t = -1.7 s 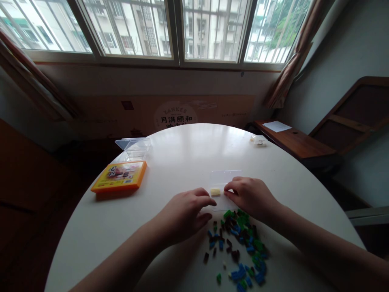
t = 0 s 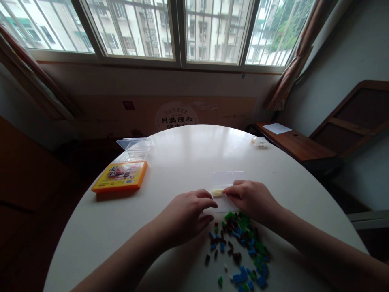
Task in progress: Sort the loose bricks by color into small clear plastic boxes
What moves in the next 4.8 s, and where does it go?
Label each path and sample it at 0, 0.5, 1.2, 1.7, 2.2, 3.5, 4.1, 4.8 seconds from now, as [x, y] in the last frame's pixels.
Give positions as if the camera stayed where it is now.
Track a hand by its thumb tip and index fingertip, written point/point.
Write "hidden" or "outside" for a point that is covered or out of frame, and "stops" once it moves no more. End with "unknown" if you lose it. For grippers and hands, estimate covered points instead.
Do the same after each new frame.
tiny pale yellow brick: hidden [207, 222] [207, 215] [208, 210] [222, 209] [231, 197] [225, 193] [224, 192]
left hand: [209, 218]/[219, 211] [205, 215]/[209, 211] [203, 220]/[209, 226] [207, 212]/[206, 213] [222, 210]/[219, 212] [213, 203]/[217, 199] [211, 205]/[217, 201] [211, 206]/[216, 201]
right hand: [229, 194]/[223, 195] [229, 194]/[223, 195] [234, 195]/[226, 194] [234, 198]/[227, 198] [226, 214]/[220, 210] [234, 196]/[233, 199] [230, 192]/[227, 193] [230, 194]/[224, 195]

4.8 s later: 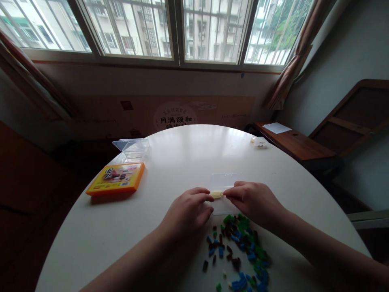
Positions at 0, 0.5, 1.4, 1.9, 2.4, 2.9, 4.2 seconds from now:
left hand: [209, 209]/[215, 204] [210, 209]/[216, 203] [210, 210]/[216, 203] [210, 210]/[216, 203] [210, 210]/[216, 204] [210, 210]/[216, 204] [221, 267]/[233, 282]
right hand: [229, 196]/[223, 197] [228, 197]/[223, 198] [229, 196]/[223, 198] [229, 196]/[223, 197] [229, 196]/[223, 197] [229, 196]/[223, 197] [250, 255]/[246, 269]

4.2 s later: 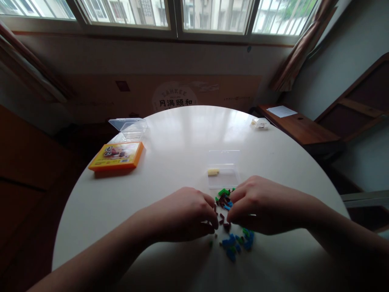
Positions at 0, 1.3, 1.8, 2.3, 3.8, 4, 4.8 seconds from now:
tiny pale yellow brick: [216, 236] [214, 204] [219, 188] [224, 188] [224, 176] [221, 175] [219, 173]
left hand: [210, 229]/[220, 239] [211, 206]/[215, 208] [220, 185]/[216, 192] [227, 185]/[223, 196] [210, 182]/[210, 180] stops
right hand: [237, 219]/[233, 230] [248, 213]/[239, 217] [230, 195]/[227, 191] [229, 194]/[226, 190] [226, 175]/[224, 178] [224, 173]/[222, 175] [224, 176]/[219, 177]

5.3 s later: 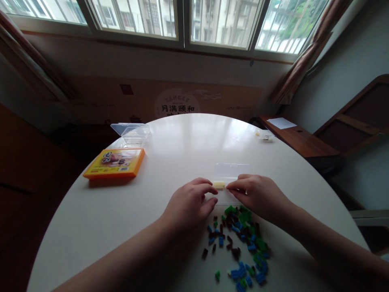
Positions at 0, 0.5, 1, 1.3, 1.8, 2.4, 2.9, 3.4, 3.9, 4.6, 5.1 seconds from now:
left hand: [215, 200]/[218, 197] [215, 200]/[218, 197] [215, 200]/[218, 198] [216, 201]/[218, 197] [216, 199]/[218, 196] [215, 200]/[218, 197] [215, 200]/[218, 196] [214, 200]/[218, 196] [207, 218]/[210, 223] [204, 212]/[206, 215] [203, 211]/[206, 214]
right hand: [233, 190]/[227, 192] [231, 189]/[226, 190] [232, 190]/[226, 192] [231, 189]/[225, 190] [230, 188]/[225, 190] [231, 191]/[225, 192] [231, 191]/[224, 192] [233, 188]/[227, 189] [241, 247]/[239, 252] [243, 273]/[254, 281] [235, 252]/[238, 260]

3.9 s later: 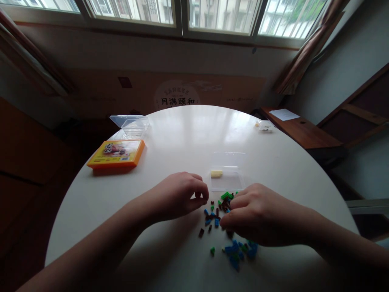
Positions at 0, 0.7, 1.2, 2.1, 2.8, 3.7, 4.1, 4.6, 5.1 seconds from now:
tiny pale yellow brick: [223, 250] hidden hidden [231, 194] [228, 200] [227, 197] [227, 196] [228, 175] [225, 175]
left hand: [202, 203]/[205, 207] [200, 197]/[202, 201] [199, 197]/[202, 200] [216, 188]/[216, 187] [222, 199]/[224, 202] [220, 199]/[224, 198] [220, 195]/[217, 196] [211, 187]/[215, 182] [209, 188]/[213, 187]
right hand: [233, 226]/[231, 231] [234, 249]/[244, 256] [227, 232]/[230, 238] [232, 193]/[229, 194] [230, 202]/[226, 202] [227, 198]/[223, 201] [229, 196]/[227, 197] [231, 176]/[227, 179] [229, 175]/[225, 177]

